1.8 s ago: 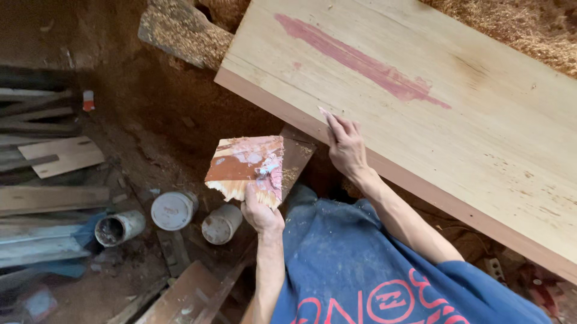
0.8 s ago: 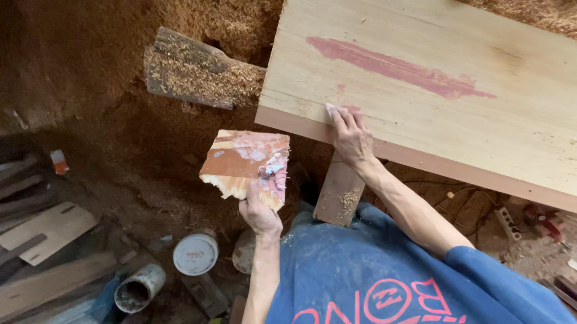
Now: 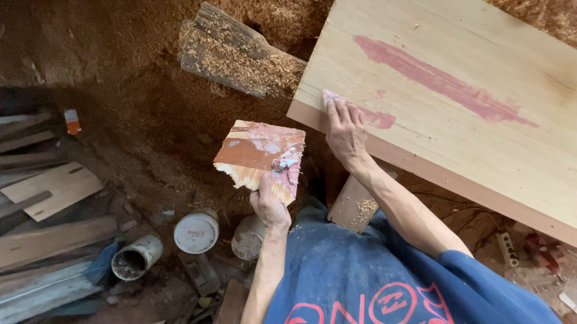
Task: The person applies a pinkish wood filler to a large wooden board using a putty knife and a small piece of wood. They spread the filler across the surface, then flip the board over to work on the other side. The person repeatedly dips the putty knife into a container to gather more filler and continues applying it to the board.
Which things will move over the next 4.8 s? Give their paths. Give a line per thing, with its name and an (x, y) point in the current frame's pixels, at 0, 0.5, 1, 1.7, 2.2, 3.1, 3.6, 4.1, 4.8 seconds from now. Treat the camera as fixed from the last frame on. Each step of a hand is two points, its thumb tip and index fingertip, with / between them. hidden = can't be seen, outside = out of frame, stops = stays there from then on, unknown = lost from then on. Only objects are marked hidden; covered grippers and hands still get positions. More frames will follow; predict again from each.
small wooden palette with pink filler: (263, 158) (262, 158) (281, 151) (315, 136) (295, 144) (267, 152) (252, 155) (245, 160) (269, 152)
small putty scraper: (332, 99) (324, 105) (387, 147) (357, 163) (348, 171) (353, 137) (328, 120) (301, 110) (379, 157)
left hand: (263, 175)/(268, 165) (262, 175)/(264, 165) (280, 169)/(283, 159) (306, 153)/(314, 156) (284, 159)/(292, 160) (261, 167)/(268, 160) (246, 173)/(253, 163) (238, 179)/(246, 169) (265, 169)/(268, 160)
right hand: (336, 123)/(332, 103) (334, 121)/(324, 102) (397, 161)/(390, 146) (370, 180)/(365, 172) (367, 180)/(355, 174) (353, 148)/(351, 134) (326, 134)/(323, 117) (303, 127)/(296, 111) (378, 170)/(378, 155)

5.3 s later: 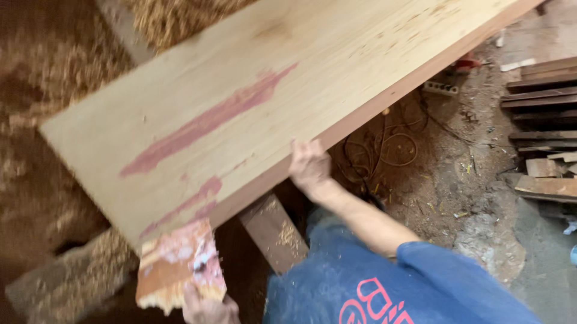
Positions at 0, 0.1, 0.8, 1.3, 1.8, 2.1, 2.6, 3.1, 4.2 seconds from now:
small wooden palette with pink filler: (180, 266) (199, 251) (327, 170) (360, 138) (372, 109) (375, 101) (382, 99) (361, 102) (370, 97)
small putty scraper: (297, 146) (320, 138) (475, 90) (457, 90) (444, 103) (428, 112) (415, 114) (471, 91) (469, 99)
left hand: (186, 284)/(188, 271) (201, 259)/(203, 250) (332, 188)/(343, 187) (367, 153)/(363, 146) (377, 128)/(377, 127) (376, 115)/(377, 122) (383, 113)/(380, 117) (362, 120)/(365, 131) (369, 114)/(373, 118)
right hand: (300, 154)/(296, 145) (290, 163)/(289, 165) (480, 101)/(479, 87) (465, 100)/(462, 89) (449, 109)/(445, 102) (441, 120)/(436, 110) (435, 122)/(423, 113) (479, 102)/(474, 91) (479, 115)/(471, 104)

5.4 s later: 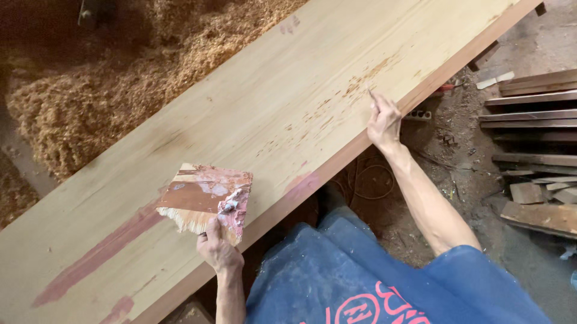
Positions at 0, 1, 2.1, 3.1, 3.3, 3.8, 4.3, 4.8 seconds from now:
small wooden palette with pink filler: (207, 199) (235, 158) (255, 153) (253, 152) (244, 143) (242, 144) (226, 146) (207, 171)
small putty scraper: (371, 93) (335, 104) (281, 171) (297, 172) (306, 157) (287, 161) (278, 156) (208, 34)
left hand: (211, 220)/(215, 212) (232, 181)/(236, 176) (250, 169)/(254, 168) (242, 164)/(250, 163) (238, 160)/(244, 157) (236, 166)/(244, 156) (226, 170)/(235, 162) (209, 190)/(219, 185)
right hand: (375, 104)/(374, 95) (338, 118)/(337, 103) (303, 169)/(282, 172) (313, 174)/(300, 170) (318, 165)/(312, 157) (290, 165)/(290, 157) (277, 161)/(278, 160) (214, 39)/(216, 44)

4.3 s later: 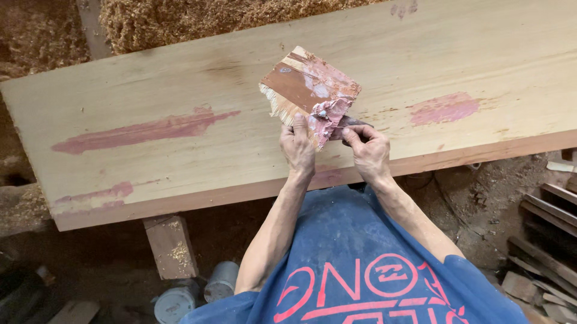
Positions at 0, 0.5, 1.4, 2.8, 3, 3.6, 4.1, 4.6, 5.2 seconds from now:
small wooden palette with pink filler: (308, 93) (271, 108) (277, 104) (295, 80) (294, 73) (298, 76) (300, 81) (300, 83) (283, 93)
small putty scraper: (348, 127) outside outside (445, 123) (425, 134) (391, 130) (412, 148) (419, 123) (367, 150)
left hand: (297, 115)/(305, 112) (265, 127)/(273, 127) (269, 119)/(274, 117) (284, 101)/(290, 109) (285, 97)/(291, 110) (289, 103)/(292, 115) (292, 107)/(296, 112) (292, 108)/(296, 113) (278, 119)/(286, 122)
right hand: (346, 131)/(344, 131) outside outside (430, 133)/(436, 125) (421, 145)/(422, 137) (385, 142)/(386, 131) (406, 157)/(408, 147) (410, 130)/(417, 123) (376, 155)/(373, 142)

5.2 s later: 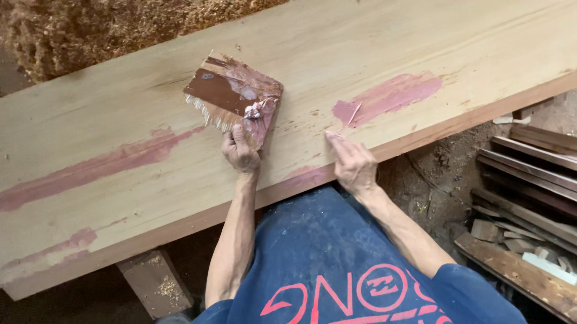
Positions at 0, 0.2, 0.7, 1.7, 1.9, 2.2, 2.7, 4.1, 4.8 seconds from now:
small wooden palette with pink filler: (234, 95) (233, 101) (230, 102) (235, 99) (235, 95) (236, 94) (227, 89) (240, 78) (243, 79)
small putty scraper: (334, 135) (373, 96) (292, 140) (354, 122) (348, 146) (378, 103) (425, 82) (423, 88) (404, 86)
left hand: (236, 123)/(245, 124) (233, 131)/(244, 134) (233, 129)/(242, 138) (234, 127)/(243, 132) (233, 122)/(242, 129) (235, 122)/(244, 130) (228, 116)/(234, 128) (244, 102)/(248, 112) (248, 105)/(248, 109)
right hand: (343, 139)/(338, 126) (371, 100)/(375, 91) (298, 148)/(292, 137) (355, 139)/(350, 130) (347, 160)/(344, 147) (374, 107)/(377, 97) (415, 94)/(418, 85) (423, 99)/(424, 92) (403, 86)/(402, 80)

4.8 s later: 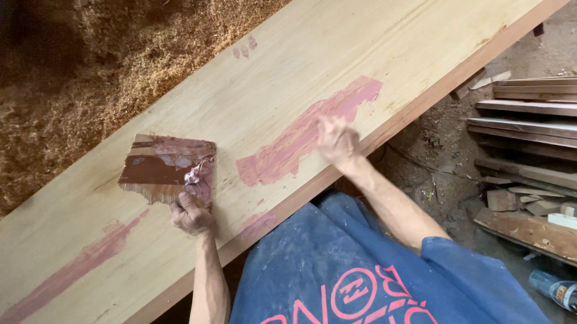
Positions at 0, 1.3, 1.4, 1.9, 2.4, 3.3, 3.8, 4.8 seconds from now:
small wooden palette with pink filler: (170, 169) (177, 171) (179, 170) (183, 173) (140, 216) (146, 211) (146, 207) (148, 202)
small putty scraper: (324, 121) (256, 179) (276, 160) (285, 159) (319, 114) (246, 157) (250, 188) (280, 144)
left hand: (180, 191)/(185, 191) (190, 196)/(198, 195) (192, 196)/(193, 191) (198, 198)/(201, 195) (156, 235)/(168, 230) (164, 231)/(176, 228) (166, 227)/(181, 227) (167, 223)/(183, 225)
right hand: (322, 123)/(321, 116) (265, 179)/(260, 173) (279, 166)/(276, 171) (290, 166)/(287, 154) (316, 115)/(317, 111) (249, 164)/(245, 156) (260, 195)/(245, 188) (275, 151)/(278, 144)

